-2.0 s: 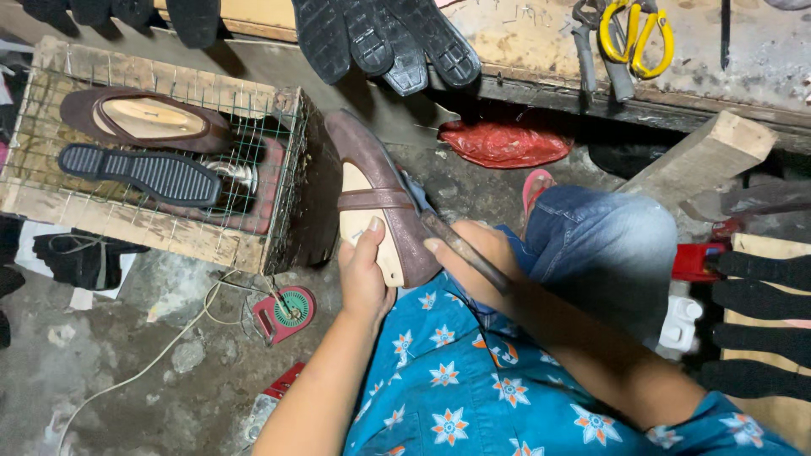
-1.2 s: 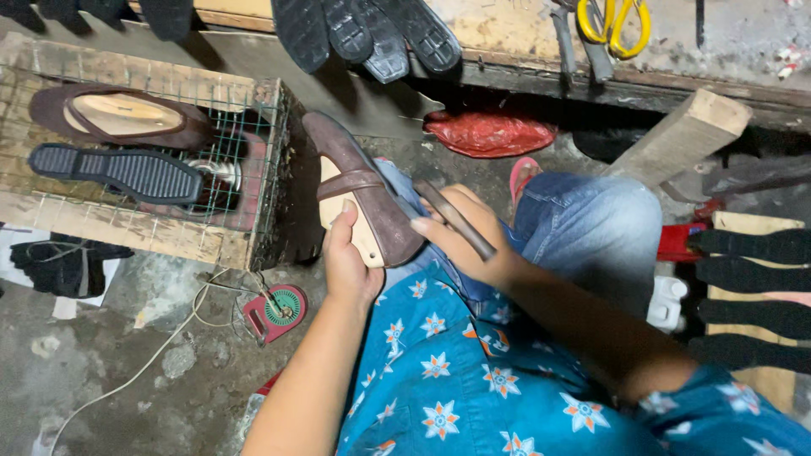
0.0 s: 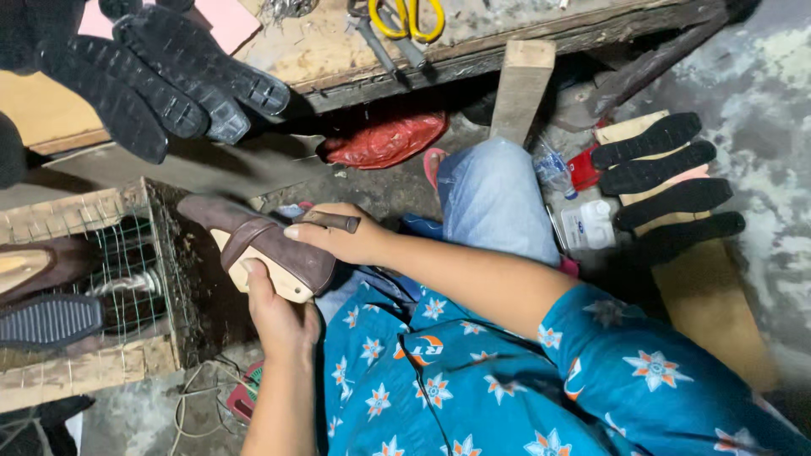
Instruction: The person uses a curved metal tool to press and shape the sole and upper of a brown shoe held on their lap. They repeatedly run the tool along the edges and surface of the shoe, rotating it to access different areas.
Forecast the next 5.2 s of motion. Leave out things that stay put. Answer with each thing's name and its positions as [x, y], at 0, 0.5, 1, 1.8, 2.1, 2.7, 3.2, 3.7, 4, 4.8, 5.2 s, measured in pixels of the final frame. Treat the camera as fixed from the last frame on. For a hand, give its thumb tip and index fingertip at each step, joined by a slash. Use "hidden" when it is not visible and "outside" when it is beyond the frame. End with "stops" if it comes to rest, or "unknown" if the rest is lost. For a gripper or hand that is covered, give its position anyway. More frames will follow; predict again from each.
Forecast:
brown strap shoe on a wooden last: [260, 243] [350, 228] [356, 235] [363, 233] [369, 239] [289, 222] [311, 270] [393, 252] [394, 251] [401, 257] [394, 249]
cobbler's hammer with curved metal head: [332, 224] [418, 198] [434, 202] [448, 198] [453, 206] [311, 162] [380, 183] [441, 193] [448, 185] [468, 195] [446, 196]
left hand: [248, 261]/[267, 236] [264, 183]/[284, 177] [280, 199]/[291, 194] [285, 196]/[288, 186] [267, 200]/[312, 194] [298, 285]/[229, 249] [257, 244]/[256, 197] [342, 179]/[372, 177] [366, 177]/[373, 180] [364, 178]/[378, 202] [366, 176]/[377, 203]
right hand: [280, 234]/[285, 234] [393, 223]/[406, 207] [411, 219]/[422, 199] [434, 218]/[430, 195] [444, 233]/[434, 196] [262, 176]/[283, 155] [367, 211]/[335, 176] [409, 208]/[395, 182] [412, 206]/[419, 195] [417, 223]/[429, 214] [402, 225]/[416, 210]

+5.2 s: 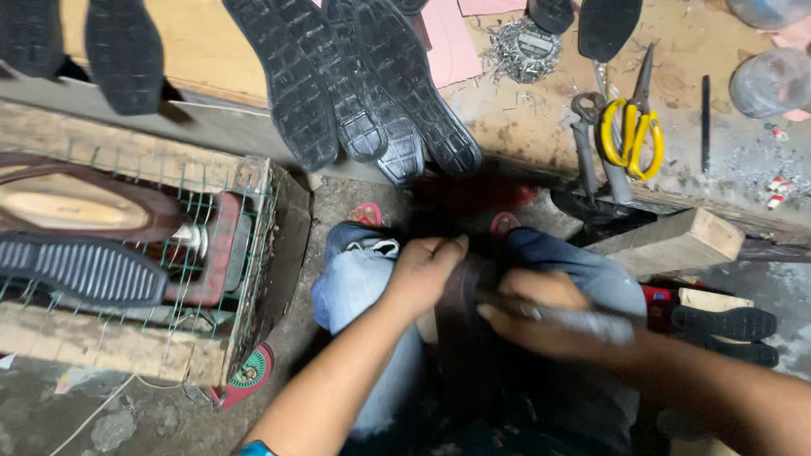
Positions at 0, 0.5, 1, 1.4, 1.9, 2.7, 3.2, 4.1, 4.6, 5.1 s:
brown strap shoe on a wooden last: [464, 332] [457, 290] [479, 291] [484, 287] [488, 288] [481, 292] [472, 281] [432, 256] [504, 240] [470, 221]
cobbler's hammer with curved metal head: [547, 317] [652, 421] [552, 372] [509, 357] [665, 442] [709, 425] [573, 203] [515, 162] [530, 166] [530, 166]
left hand: [466, 241]/[460, 270] [425, 275]/[413, 211] [430, 322]/[417, 258] [428, 320]/[417, 259] [428, 319]/[421, 264] [422, 325]/[416, 276] [435, 290]/[424, 242] [381, 245]/[385, 224] [400, 313]/[413, 270] [449, 341]/[448, 268]
right hand: [487, 318]/[506, 309] [576, 361]/[573, 360] [532, 383]/[526, 362] [512, 375]/[517, 339] [555, 401]/[540, 383] [600, 393]/[584, 346] [540, 210]/[566, 162] [497, 153]/[525, 111] [476, 302]/[484, 246] [525, 260]/[475, 209]

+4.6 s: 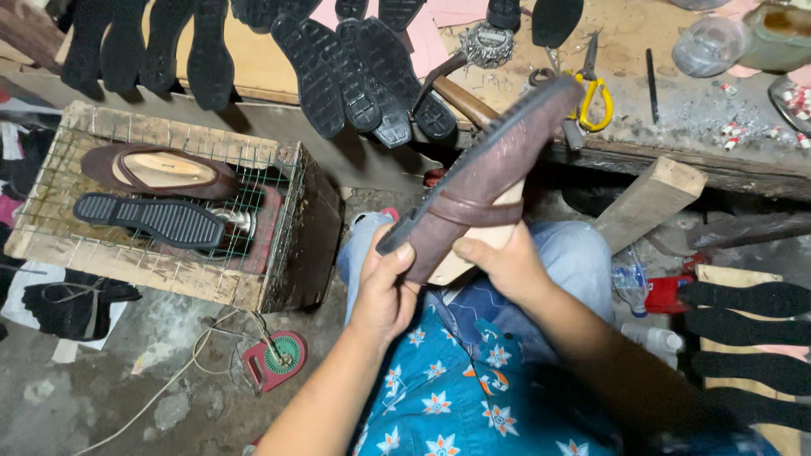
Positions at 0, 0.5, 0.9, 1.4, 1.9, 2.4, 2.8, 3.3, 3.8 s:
brown strap shoe on a wooden last: [482, 187] [440, 156] [435, 150] [447, 156] [384, 196] [388, 219] [395, 221] [371, 155] outside
left hand: [396, 247]/[410, 222] [425, 244]/[429, 200] [424, 237]/[430, 195] [443, 253]/[436, 208] [319, 217]/[404, 178] [337, 242]/[392, 201] [359, 269]/[400, 214] [347, 203]/[393, 165] [399, 215]/[394, 198]
right hand: [463, 243]/[469, 199] [487, 184]/[453, 159] [482, 171]/[450, 157] [495, 184]/[463, 167] [458, 229]/[441, 177] [448, 251]/[435, 232] [449, 254]/[447, 247] [408, 279]/[433, 192] outside

